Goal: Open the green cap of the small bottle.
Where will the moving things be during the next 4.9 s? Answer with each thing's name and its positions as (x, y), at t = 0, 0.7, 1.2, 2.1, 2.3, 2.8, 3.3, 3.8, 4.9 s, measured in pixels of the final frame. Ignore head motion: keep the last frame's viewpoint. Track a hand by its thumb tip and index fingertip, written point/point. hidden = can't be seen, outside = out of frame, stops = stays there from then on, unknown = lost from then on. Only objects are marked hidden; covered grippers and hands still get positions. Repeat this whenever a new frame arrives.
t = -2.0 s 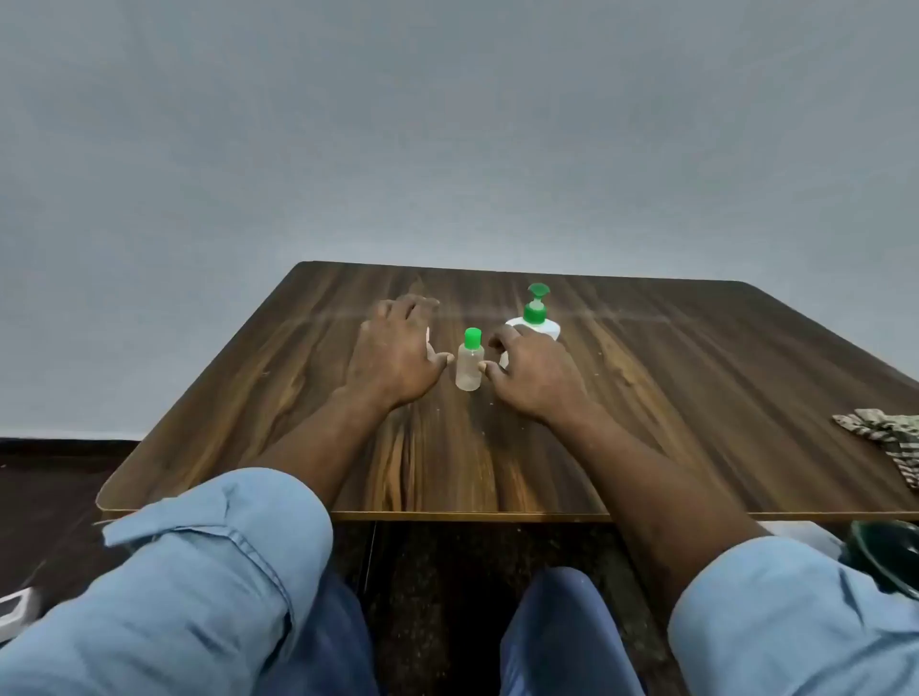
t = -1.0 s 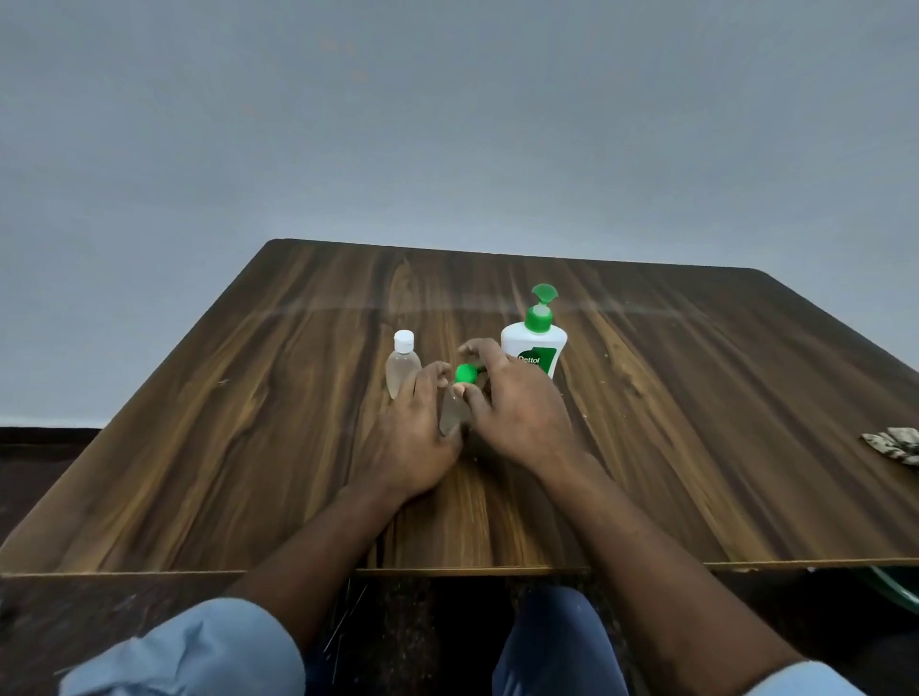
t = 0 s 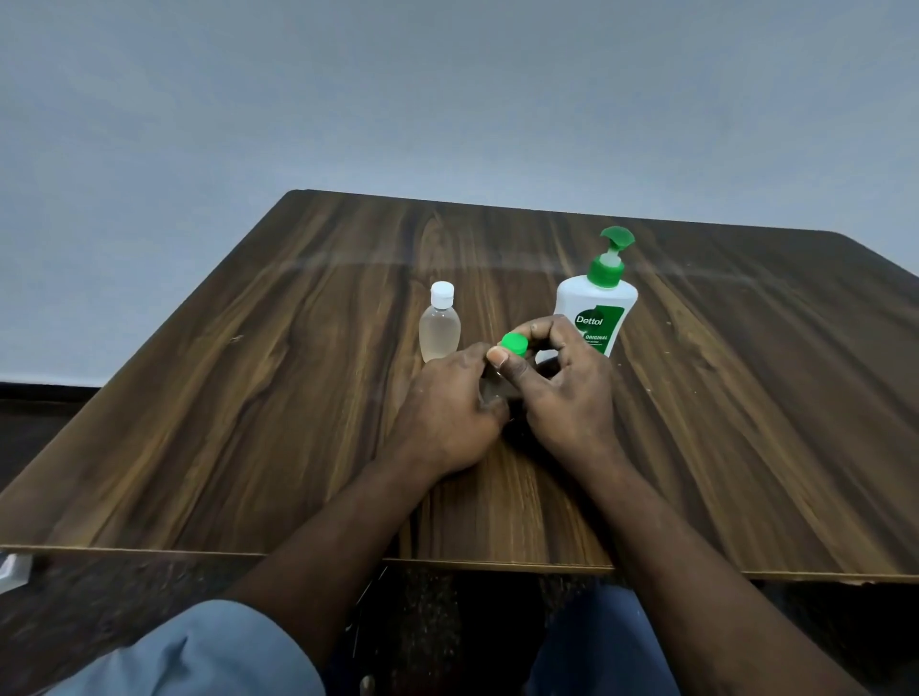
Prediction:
left hand: (503, 394)/(503, 371) (507, 393)/(496, 376) (523, 397)/(501, 379) (519, 398)/(501, 368) (518, 398)/(500, 372) (520, 399)/(498, 373) (516, 397)/(498, 369) (518, 396)/(500, 364) (523, 397)/(501, 369)
right hand: (497, 348)/(514, 345) (501, 351)/(510, 341) (511, 356)/(512, 330) (508, 361)/(520, 334) (501, 363)/(527, 344) (515, 359)/(517, 338) (500, 363)/(527, 337) (507, 360)/(524, 342) (521, 352)/(537, 336)

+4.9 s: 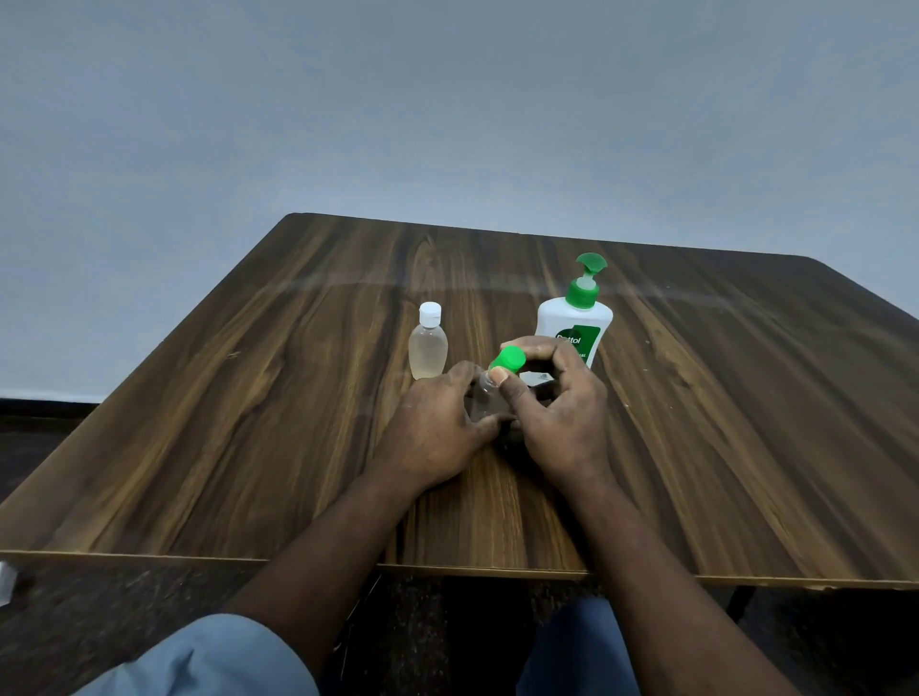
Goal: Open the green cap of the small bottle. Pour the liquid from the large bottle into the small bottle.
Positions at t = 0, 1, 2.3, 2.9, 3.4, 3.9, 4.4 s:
small clear plastic bottle: (488, 399) (491, 395) (549, 286) (545, 291) (548, 282) (540, 285) (535, 278)
green bottle cap: (508, 360) (652, 358) (663, 368) stops
left hand: (505, 411)/(485, 384) (519, 411)/(483, 379) (574, 287)/(552, 272) (558, 294)/(546, 280) (564, 287)/(547, 265) (556, 280)/(544, 267) (540, 277)/(539, 266)
right hand: (502, 368)/(517, 353) (649, 366)/(650, 350) (549, 305)/(587, 222) (544, 286)/(566, 224) (546, 283)/(568, 232) (544, 278)/(570, 233) (543, 279)/(571, 239)

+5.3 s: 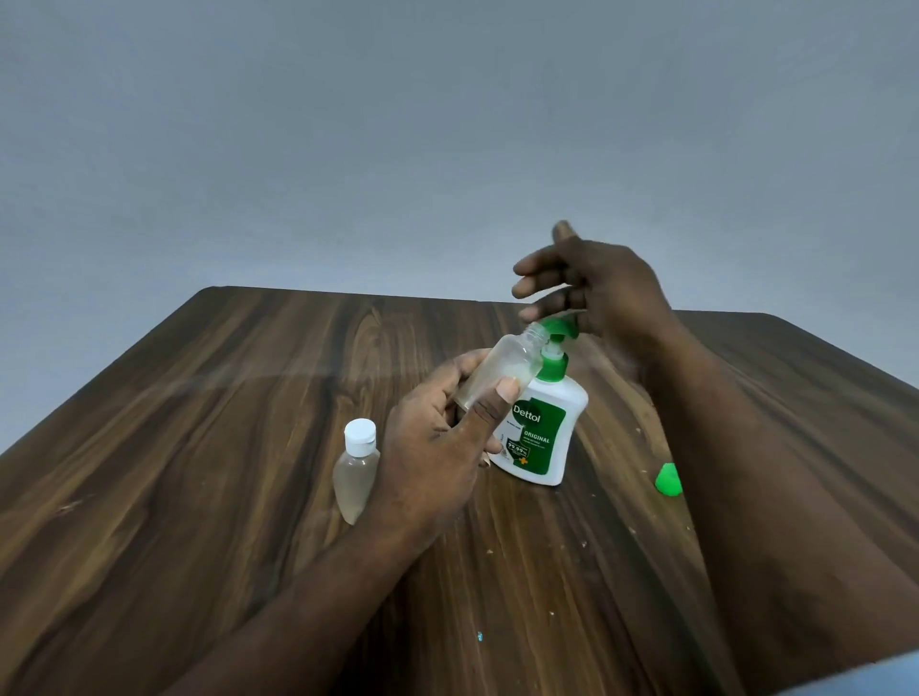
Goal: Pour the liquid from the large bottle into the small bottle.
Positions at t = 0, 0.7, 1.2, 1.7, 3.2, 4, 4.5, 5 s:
left hand: (506, 384)/(502, 354) (501, 390)/(497, 365) (496, 392)/(504, 373) (494, 392)/(502, 373) (485, 383)/(510, 383) (478, 379)/(502, 377) stops
right hand: (558, 228)/(522, 277) (515, 316)/(492, 314) (506, 301)/(495, 317) (501, 301)/(507, 320) (507, 310)/(495, 317) (502, 307)/(495, 320) (489, 298)/(492, 320) (494, 307)/(490, 326)

